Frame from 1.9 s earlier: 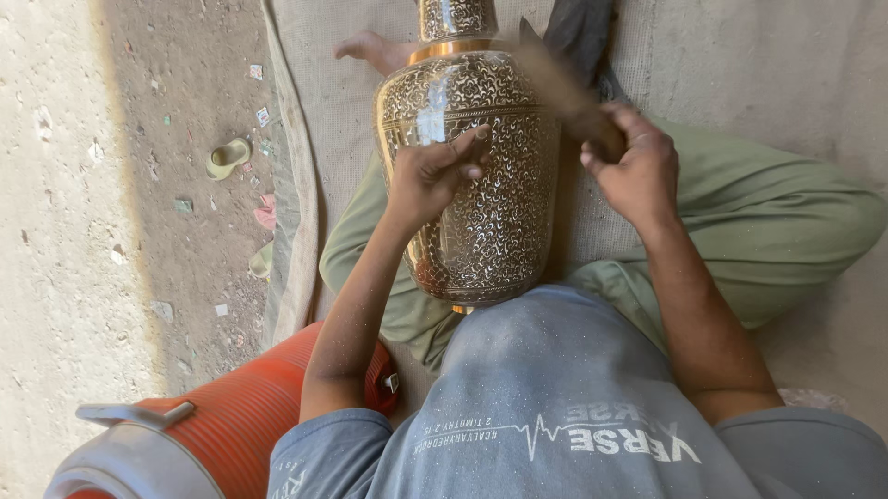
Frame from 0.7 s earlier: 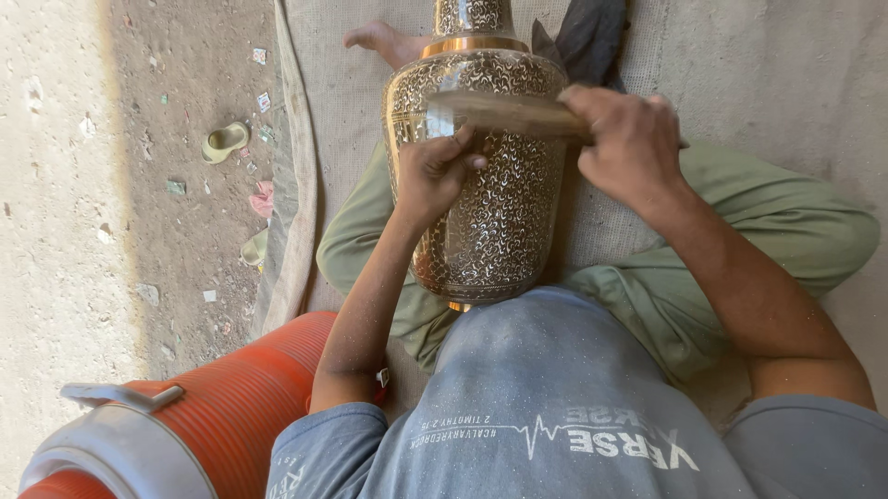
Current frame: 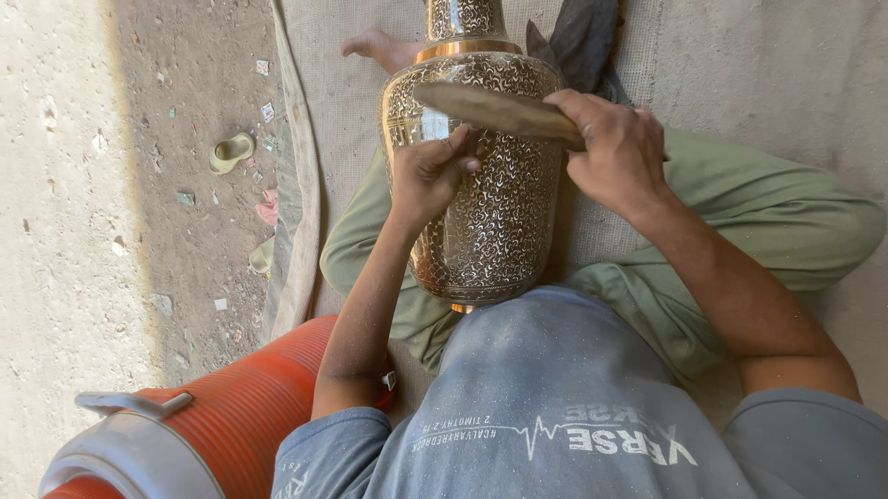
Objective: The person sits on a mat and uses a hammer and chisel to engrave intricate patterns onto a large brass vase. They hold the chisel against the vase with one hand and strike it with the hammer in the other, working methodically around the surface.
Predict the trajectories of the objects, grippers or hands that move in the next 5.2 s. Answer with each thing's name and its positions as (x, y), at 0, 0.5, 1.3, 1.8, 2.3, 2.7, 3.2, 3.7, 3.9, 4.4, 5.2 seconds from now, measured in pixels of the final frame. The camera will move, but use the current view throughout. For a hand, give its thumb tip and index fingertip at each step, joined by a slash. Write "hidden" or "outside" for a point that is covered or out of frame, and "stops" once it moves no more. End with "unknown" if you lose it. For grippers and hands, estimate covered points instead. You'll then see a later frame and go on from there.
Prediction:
wooden mallet stick: (534, 119) (539, 113) (543, 111) (552, 104) (564, 106) (569, 102) (567, 97) (537, 90) (535, 94) (535, 68) (505, 108)
small metal chisel: (466, 136) (472, 131) (477, 127) (476, 125) (497, 119) (475, 112) (480, 110) (464, 120) (461, 119) (459, 116) (431, 121)
left hand: (478, 159)/(479, 124) (476, 160)/(475, 122) (475, 157)/(480, 122) (480, 150)/(484, 117) (497, 146)/(507, 137) (483, 140)/(482, 103) (489, 139)/(484, 102) (475, 140)/(471, 104) (474, 142)/(470, 105) (468, 145)/(464, 109) (437, 151)/(439, 127)
right hand: (565, 144)/(551, 109) (562, 145)/(552, 115) (561, 139)/(553, 108) (591, 120)/(571, 104) (608, 138)/(593, 109) (592, 152)/(585, 114) (601, 100)/(592, 86) (577, 97)/(551, 76) (572, 106)/(550, 79) (553, 109)/(546, 79) (541, 120)/(525, 98)

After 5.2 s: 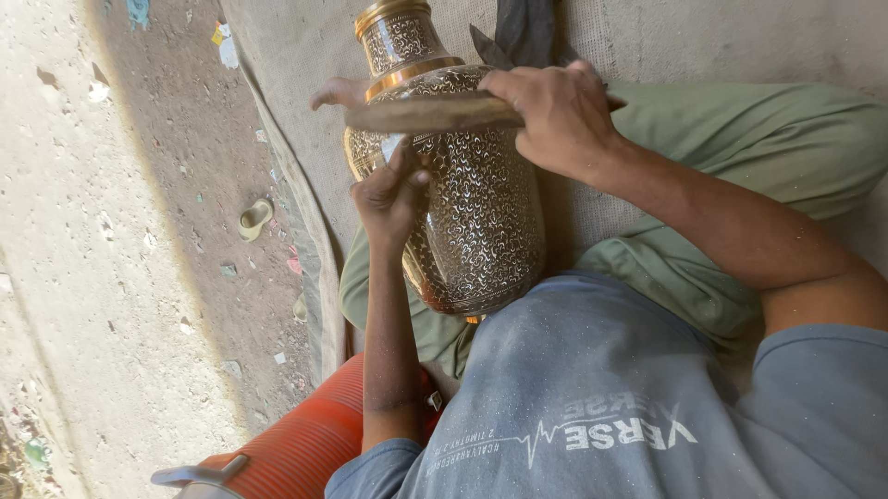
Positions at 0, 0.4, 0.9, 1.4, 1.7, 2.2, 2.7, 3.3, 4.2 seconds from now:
wooden mallet stick: (475, 111) (481, 115) (470, 90) (507, 35) (491, 95) (489, 91) (479, 56) (493, 80) (509, 108)
small metal chisel: (409, 143) (406, 149) (408, 143) (410, 136) (424, 136) (425, 135) (429, 125) (428, 126) (425, 135)
left hand: (423, 169)/(419, 147) (421, 167)/(420, 150) (423, 166)/(413, 141) (429, 156)/(413, 127) (440, 152)/(434, 132) (444, 149)/(440, 120) (440, 149)/(435, 119) (442, 152)/(434, 119) (443, 152)/(441, 128)
right hand: (514, 111)/(490, 95) (525, 109)/(506, 101) (505, 114)/(495, 90) (487, 84)/(482, 39) (546, 92)/(527, 91) (532, 87)/(511, 79) (510, 96)/(500, 71) (522, 112)/(509, 86) (557, 114)/(538, 101)

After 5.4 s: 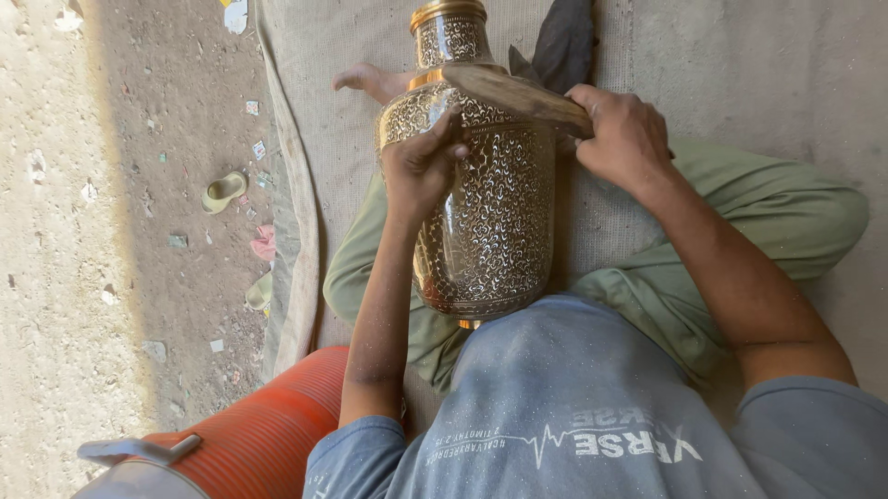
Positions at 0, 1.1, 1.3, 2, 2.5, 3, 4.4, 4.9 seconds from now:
wooden mallet stick: (547, 107) (529, 66) (530, 77) (533, 117) (533, 86) (537, 113) (556, 110) (563, 99)
small metal chisel: (455, 115) (454, 117) (452, 119) (446, 126) (448, 122) (443, 127) (479, 113) (477, 117)
left hand: (464, 142)/(461, 107) (459, 147)/(458, 114) (459, 149)/(457, 116) (457, 150)/(457, 125) (453, 149)/(455, 117) (456, 146)/(460, 123) (483, 137)/(490, 109) (482, 139)/(489, 111)
right hand: (581, 138)/(569, 112) (551, 123)/(545, 96) (553, 124)/(550, 99) (576, 132)/(562, 119) (556, 130)/(557, 108) (581, 126)/(563, 115) (577, 145)/(570, 123) (576, 143)/(580, 111)

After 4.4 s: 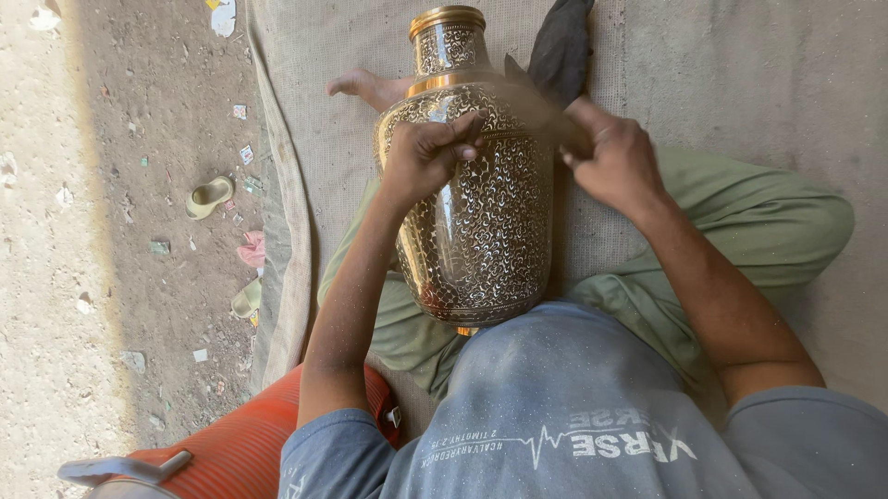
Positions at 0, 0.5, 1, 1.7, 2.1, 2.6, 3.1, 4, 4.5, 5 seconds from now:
wooden mallet stick: (549, 118) (557, 108) (552, 130) (550, 135) (547, 134) (574, 93) (553, 120) (614, 112) (562, 140) (603, 111)
small metal chisel: (475, 121) (474, 124) (477, 126) (477, 126) (472, 126) (472, 116) (490, 115) (502, 122) stops
left hand: (479, 144)/(486, 116) (478, 146)/(485, 118) (477, 147)/(485, 130) (473, 144)/(482, 134) (470, 144)/(480, 131) (475, 138)/(482, 114) (490, 134)/(495, 126) (495, 142)/(509, 119) (493, 145)/(503, 132) (494, 141)/(505, 126)
right hand: (571, 152)/(564, 131) (570, 151)/(574, 119) (574, 168)/(571, 138) (581, 167)/(580, 137) (585, 160)/(576, 140) (575, 137)/(590, 103) (583, 165)/(587, 156) (576, 173)/(593, 146) (583, 176)/(582, 152) (570, 176)/(584, 148)

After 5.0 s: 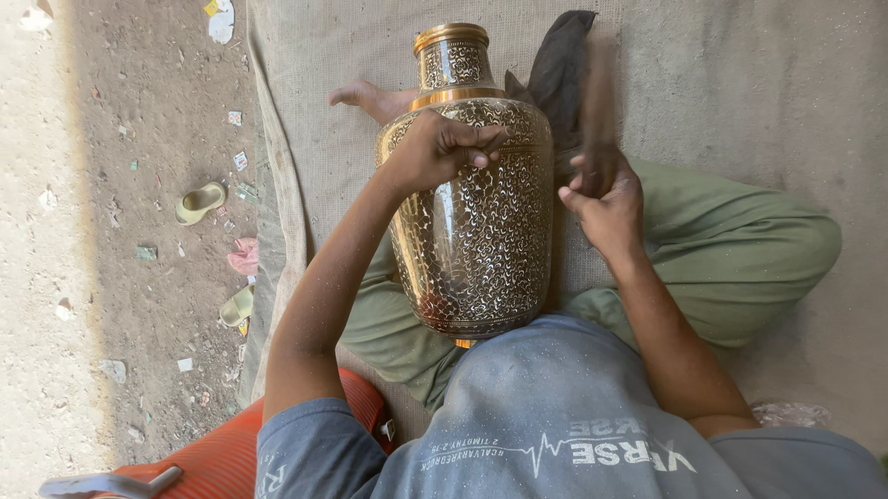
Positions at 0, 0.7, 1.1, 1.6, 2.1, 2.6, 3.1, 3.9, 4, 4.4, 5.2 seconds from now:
wooden mallet stick: (599, 128) (560, 147) (569, 138) (576, 140) (608, 118) (575, 147) (606, 127) (605, 131) (575, 147) (570, 145) (622, 136)
small metal chisel: (499, 136) (500, 131) (505, 124) (519, 125) stops
left hand: (493, 154)/(504, 139) (491, 153)/(501, 141) (499, 147)/(511, 130) (509, 141)/(516, 135) (512, 145)/(525, 127) (511, 149)/(525, 135) (513, 148)/(522, 135) (509, 147)/(523, 133) (508, 148)/(523, 133) (504, 146)/(517, 136) (515, 138)/(527, 127)
right hand: (566, 190)/(580, 163) (580, 185)/(579, 163) (584, 180)/(589, 153) (577, 202)/(577, 160) (582, 184)/(591, 153) (590, 190)/(598, 157) (577, 193)/(591, 166) (579, 190)/(594, 162) (583, 191)/(603, 157) (591, 189)/(595, 164) (571, 173)/(586, 160)

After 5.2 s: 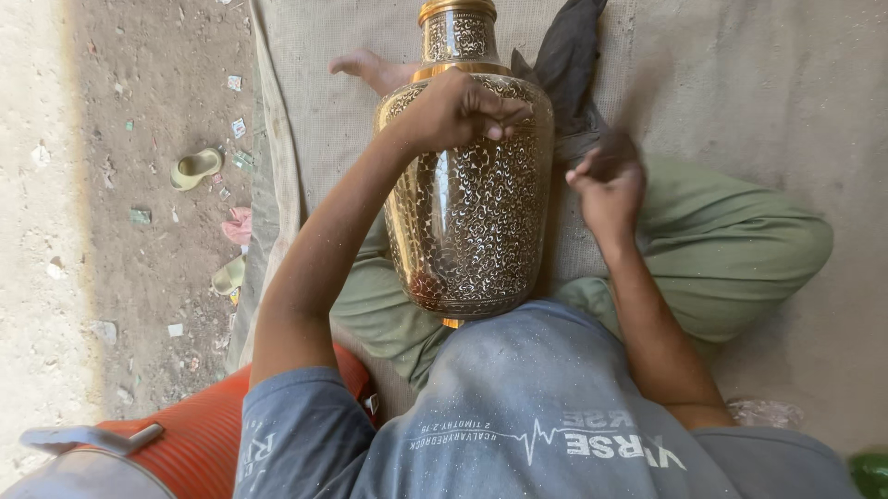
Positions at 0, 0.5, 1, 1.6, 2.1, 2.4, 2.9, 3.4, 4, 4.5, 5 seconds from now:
wooden mallet stick: (624, 128) (559, 158) (572, 149) (572, 151) (616, 137) (572, 150) (625, 137) (582, 146) (616, 99) (561, 108) (518, 65)
small metal chisel: (523, 111) (517, 140) (513, 137) (516, 137) (518, 137) (520, 138) (525, 138) (533, 137) (504, 125) (474, 119) (440, 124)
left hand: (516, 122)/(529, 112) (504, 162)/(518, 141) (502, 152)/(514, 140) (505, 156)/(518, 138) (504, 159)/(520, 137) (505, 162)/(523, 138) (511, 158)/(526, 142) (517, 161)/(538, 138) (495, 153)/(508, 123) (480, 149)/(479, 109) (454, 148)/(457, 136)
right hand: (570, 162)/(586, 150) (566, 203)/(579, 174) (581, 193)/(592, 162) (581, 196)/(591, 163) (573, 193)/(598, 152) (581, 199)/(594, 156) (575, 198)/(602, 152) (593, 199)/(601, 167) (587, 164)/(601, 122) (588, 147)/(586, 104) (542, 115)/(536, 81)

